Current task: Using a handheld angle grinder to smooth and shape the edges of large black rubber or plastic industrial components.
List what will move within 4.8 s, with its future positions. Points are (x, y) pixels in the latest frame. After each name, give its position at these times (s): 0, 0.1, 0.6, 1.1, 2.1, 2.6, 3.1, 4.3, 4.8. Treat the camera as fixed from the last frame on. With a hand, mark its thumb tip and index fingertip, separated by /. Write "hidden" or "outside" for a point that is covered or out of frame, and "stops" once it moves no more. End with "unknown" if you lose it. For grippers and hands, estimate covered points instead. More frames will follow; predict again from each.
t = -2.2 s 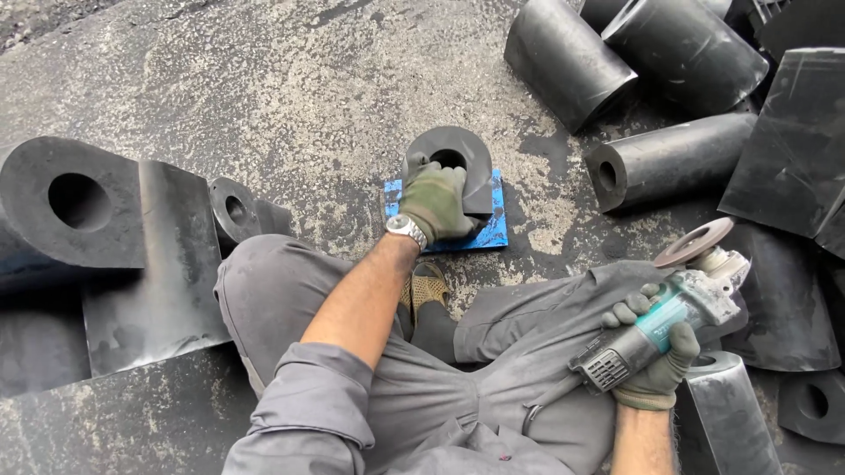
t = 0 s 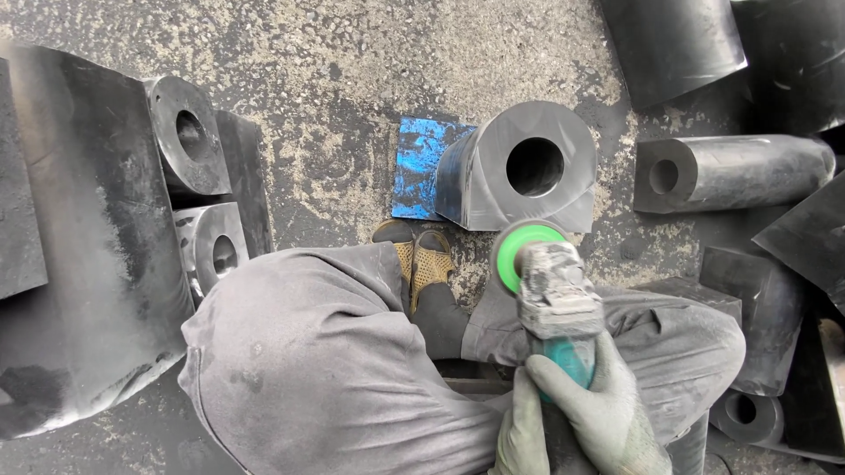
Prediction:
teal angle grinder with green disc: (562, 340) (548, 343) (569, 349) (603, 354) (681, 393) (629, 378) (591, 369) (580, 371) (597, 354)
black D-shaped rubber block with hole: (523, 168) (523, 168) (523, 168) (523, 168) (523, 168) (529, 172) (521, 179) (517, 190) (520, 188)
left hand: (508, 435)/(517, 415) (508, 379)/(520, 370) (522, 384)/(530, 369) (564, 404)/(553, 367) (641, 298)/(570, 253) (516, 158)/(507, 116) (511, 149)/(502, 127) stops
right hand: (537, 363)/(561, 319) (526, 364)/(546, 319) (548, 370)/(566, 332) (579, 364)/(592, 338) (667, 400)/(658, 369) (603, 395)/(615, 361) (561, 388)/(582, 346) (549, 389)/(571, 346) (568, 372)/(585, 332)

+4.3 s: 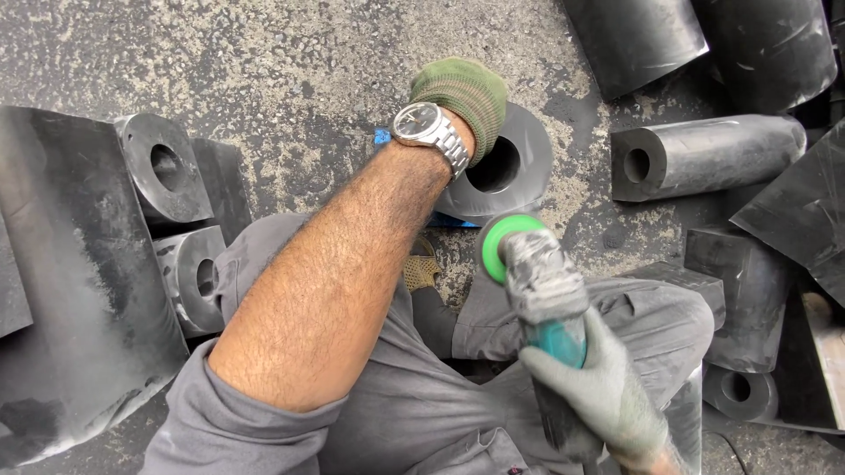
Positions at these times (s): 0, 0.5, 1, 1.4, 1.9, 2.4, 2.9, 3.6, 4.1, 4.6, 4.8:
teal angle grinder with green disc: (554, 332) (569, 315) (576, 308) (577, 305) (593, 306) (595, 324) (579, 345) (579, 352) (579, 348) (578, 345) (563, 339)
black D-shaped rubber block with hole: (490, 165) (492, 162) (494, 159) (494, 159) (490, 163) (489, 162) (508, 185) (514, 190) (519, 188) stops
left hand: (484, 115)/(472, 104) (483, 118)/(471, 105) (487, 116)/(474, 107) (486, 120)/(472, 109) (484, 119)/(467, 111) (484, 136)/(466, 113) (504, 159)/(533, 122) (513, 153)/(506, 124) (511, 126)/(516, 113) (515, 124)/(529, 104) (515, 118)/(526, 102)
right hand: (525, 351)/(546, 310) (542, 334)/(559, 297) (544, 325)/(565, 295) (551, 326)/(563, 287) (564, 322)/(582, 294) (568, 342)/(590, 301) (549, 362)/(576, 321) (546, 370)/(573, 329) (548, 366)/(573, 326) (549, 362)/(573, 322) (536, 362)/(556, 312)

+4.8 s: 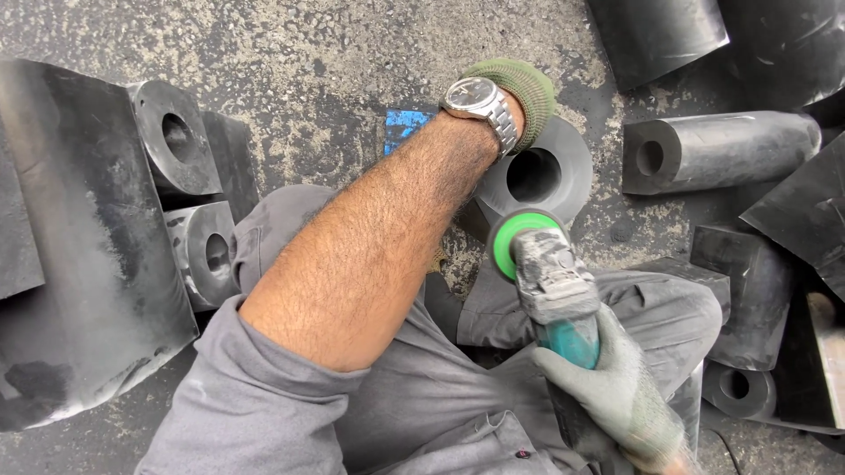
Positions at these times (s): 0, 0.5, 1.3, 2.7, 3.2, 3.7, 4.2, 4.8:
teal angle grinder with green disc: (565, 332) (554, 317) (557, 315) (585, 322) (584, 312) (581, 317) (589, 319) (589, 322)
black D-shaped rubber block with hole: (527, 179) (526, 175) (524, 176) (533, 184) (528, 180) (536, 183) (545, 182) (528, 177)
left hand: (523, 111)/(534, 95) (522, 107)/(534, 95) (530, 108)/(540, 88) (530, 106)/(545, 85) (513, 109)/(536, 81) (499, 124)/(518, 98) (472, 175)/(486, 155) (525, 86)/(540, 64)
right hand: (538, 354)/(559, 306) (526, 335)/(549, 298) (530, 334)/(547, 293) (556, 343)/(581, 309) (556, 329)/(574, 294) (552, 337)/(572, 304) (561, 342)/(581, 301) (560, 337)/(579, 303)

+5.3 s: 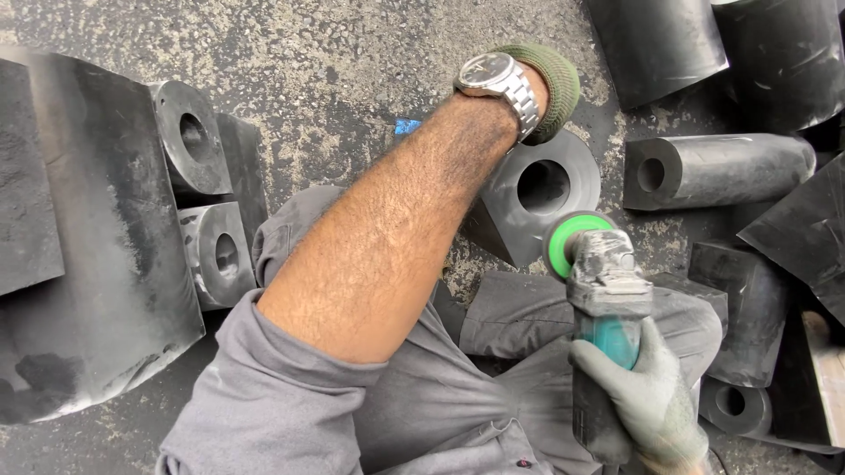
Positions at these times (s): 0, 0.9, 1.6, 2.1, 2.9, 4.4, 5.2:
teal angle grinder with green disc: (609, 330) (626, 352) (586, 360) (545, 357) (590, 349) (547, 363) (573, 347)
black D-shaped rubber block with hole: (535, 190) (530, 201) (518, 198) stops
left hand: (536, 97)/(547, 77) (536, 184)/(527, 144) (529, 170)/(532, 138) (533, 125)/(543, 113) (535, 134)/(551, 115) (543, 124)/(552, 107) (538, 130)/(547, 116)
right hand: (576, 346)/(594, 315) (599, 370)/(615, 334) (559, 382)/(579, 344) (525, 386)/(548, 327) (564, 369)/(580, 337) (528, 396)/(545, 333) (548, 374)/(562, 330)

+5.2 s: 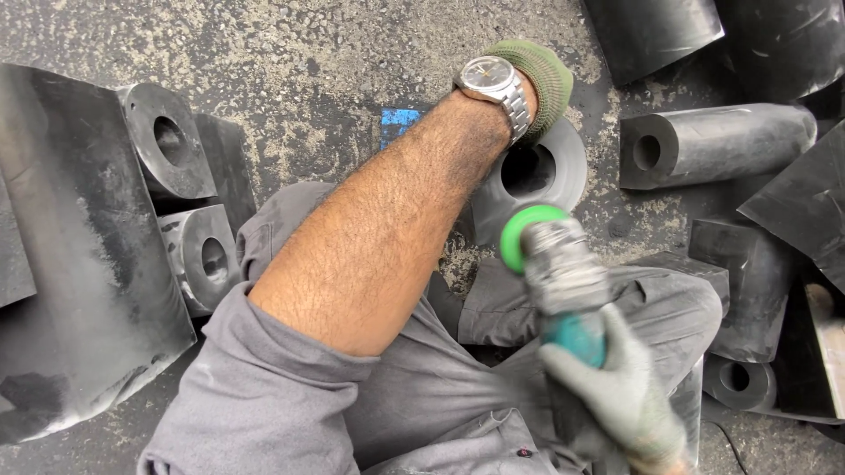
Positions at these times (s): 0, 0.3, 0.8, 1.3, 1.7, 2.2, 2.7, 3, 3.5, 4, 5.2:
teal angle grinder with green disc: (572, 327) (583, 328) (596, 324) (599, 327) (581, 331) (592, 307) (591, 306) (559, 293) (635, 317) (555, 331) (537, 291)
left hand: (534, 103)/(543, 89) (534, 107)/(547, 88) (537, 100)/(546, 86) (527, 109)/(532, 93) (523, 103)/(536, 86) (528, 101)/(533, 89) (514, 93)/(533, 64) (511, 98)/(520, 71) (509, 108)/(503, 88) (518, 110)/(505, 97) (510, 110)/(528, 84)
right hand: (546, 355)/(560, 310) (561, 352)/(575, 319) (571, 347)/(586, 315) (574, 350)/(588, 317) (557, 357)/(571, 313) (566, 329)/(581, 288) (566, 327)/(580, 288) (536, 317)/(552, 276) (607, 339)/(624, 311) (534, 362)/(557, 305) (509, 313)/(532, 270)

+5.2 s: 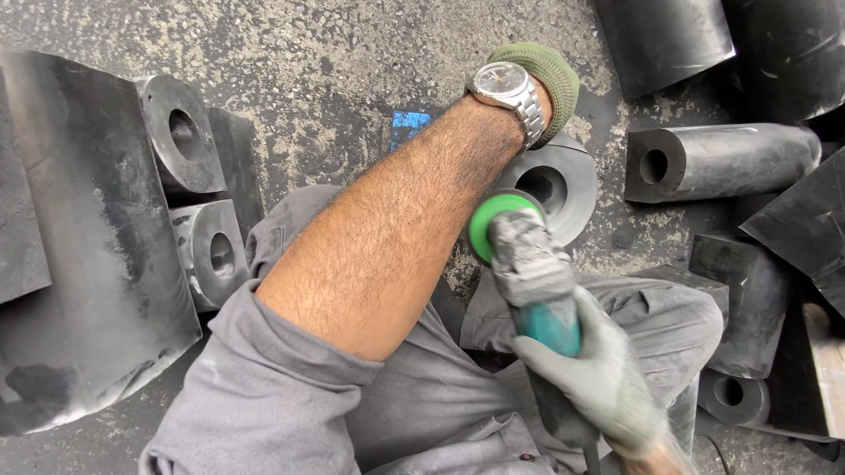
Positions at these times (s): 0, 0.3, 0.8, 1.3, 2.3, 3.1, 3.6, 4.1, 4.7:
teal angle grinder with green disc: (544, 317) (570, 321) (588, 341) (587, 346) (584, 359) (589, 336) (596, 327) (595, 327) (618, 299)
black D-shaped rubber block with hole: (532, 189) (535, 190) (536, 192) (531, 189) (520, 194) (517, 192) (517, 191) (515, 184) (506, 161)
left hand: (521, 132)/(539, 107) (473, 182)/(487, 162) (513, 133)/(528, 109) (538, 115)/(553, 91) (526, 145)/(522, 118) (517, 127)/(523, 110) (512, 133)/(517, 109) (512, 140)/(517, 110) (510, 139)/(512, 123)
right hand: (516, 339)/(539, 295) (547, 348)/(565, 308) (561, 364)/(588, 328) (561, 368)/(586, 335) (559, 383)/(575, 336) (560, 359)/(572, 323) (570, 347)/(580, 310) (571, 354)/(584, 317) (598, 333)/(613, 299)

